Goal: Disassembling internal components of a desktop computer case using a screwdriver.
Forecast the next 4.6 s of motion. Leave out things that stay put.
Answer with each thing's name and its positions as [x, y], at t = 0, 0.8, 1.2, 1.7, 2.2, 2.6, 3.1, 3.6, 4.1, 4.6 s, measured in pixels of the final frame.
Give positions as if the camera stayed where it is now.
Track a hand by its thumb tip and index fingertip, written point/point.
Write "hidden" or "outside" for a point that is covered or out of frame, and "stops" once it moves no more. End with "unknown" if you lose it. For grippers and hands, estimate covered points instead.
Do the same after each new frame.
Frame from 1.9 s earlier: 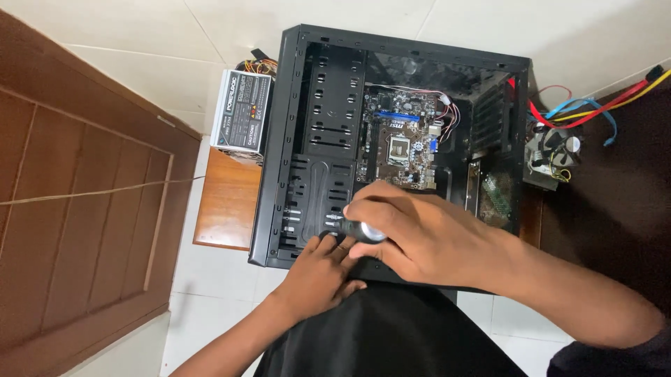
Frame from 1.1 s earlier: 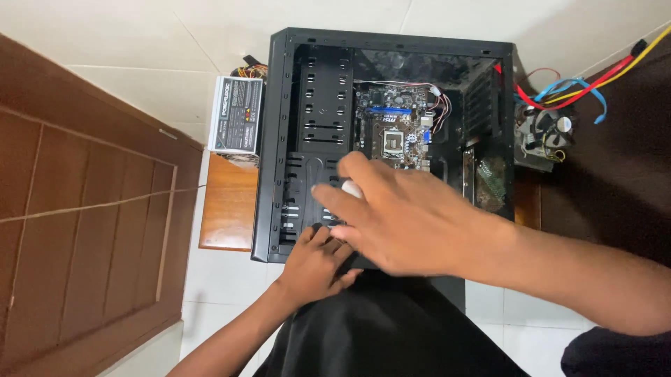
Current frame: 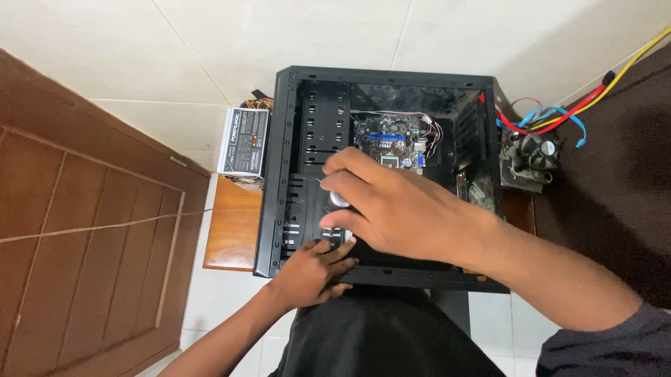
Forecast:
black screwdriver with silver cap: [339, 200] [340, 202] [341, 220] [346, 212] [341, 203] [344, 217] [345, 220] [347, 209] [360, 223] [341, 217]
right hand: [330, 227]/[327, 188] [360, 213]/[318, 191] [340, 240]/[326, 213] [357, 227]/[325, 211] [372, 210]/[326, 202] [345, 228]/[332, 213] [348, 237]/[334, 213] [377, 227]/[333, 221] [374, 240]/[339, 231] [373, 232]/[323, 221]

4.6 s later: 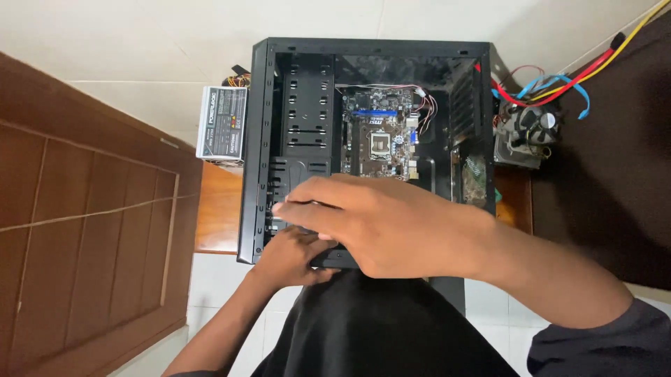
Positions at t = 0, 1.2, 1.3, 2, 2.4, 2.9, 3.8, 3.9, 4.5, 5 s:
black screwdriver with silver cap: [307, 207] [308, 193] [305, 212] [310, 197] [312, 211] [308, 210] [309, 184] [308, 187] [300, 219] [301, 217]
left hand: [336, 270]/[338, 238] [336, 269]/[341, 239] [336, 270]/[341, 240] [333, 270]/[337, 242] [339, 271]/[339, 241] [339, 271]/[337, 243] [339, 270]/[337, 242] [338, 271]/[337, 243] [335, 273]/[338, 241] [332, 270]/[326, 249]
right hand: [342, 223]/[287, 213] [321, 218]/[289, 209] [308, 232]/[294, 214] [346, 215]/[284, 208] [333, 225]/[298, 209] [340, 213]/[292, 204] [343, 206]/[292, 198] [349, 200]/[288, 202] [340, 215]/[283, 207] [327, 216]/[277, 198]

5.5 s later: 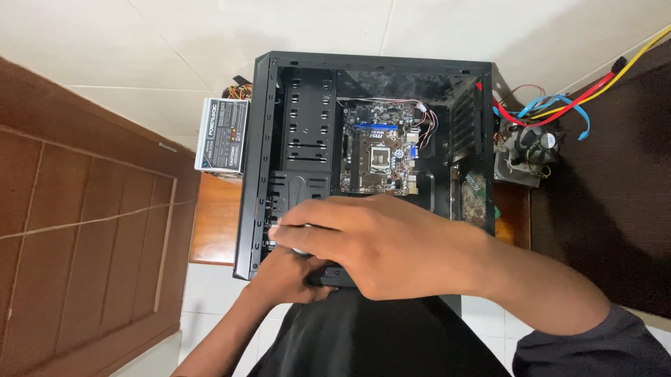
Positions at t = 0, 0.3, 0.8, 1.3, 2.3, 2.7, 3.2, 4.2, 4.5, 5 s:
left hand: [328, 289]/[331, 258] [329, 288]/[327, 256] [327, 289]/[331, 262] [327, 292]/[332, 267] [327, 287]/[321, 274] [329, 290]/[322, 269] [326, 287]/[317, 276] [329, 290]/[323, 260] [325, 288]/[313, 270] [329, 289]/[326, 261]
right hand: [336, 248]/[282, 238] [297, 269]/[290, 230] [310, 261]/[275, 244] [313, 264]/[280, 247] [303, 288]/[304, 256] [314, 264]/[287, 251] [315, 269]/[296, 257] [340, 255]/[286, 255] [303, 263]/[311, 238] [320, 245]/[286, 248]

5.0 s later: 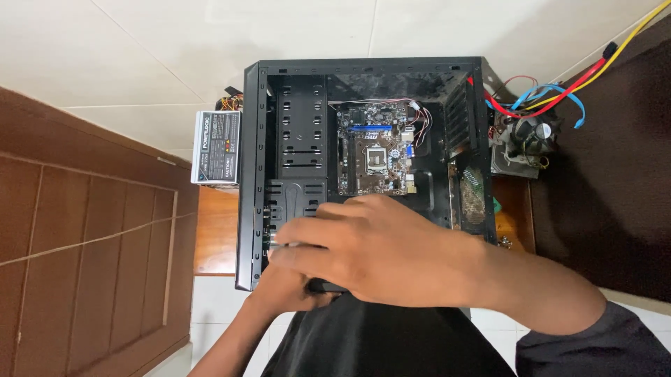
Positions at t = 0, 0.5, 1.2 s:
black screwdriver with silver cap: [290, 247] [289, 247] [299, 267]
left hand: [332, 293]/[326, 265] [331, 295]/[326, 264] [331, 294]/[319, 280]
right hand: [314, 252]/[280, 258] [328, 257]/[275, 259] [313, 271]/[282, 261]

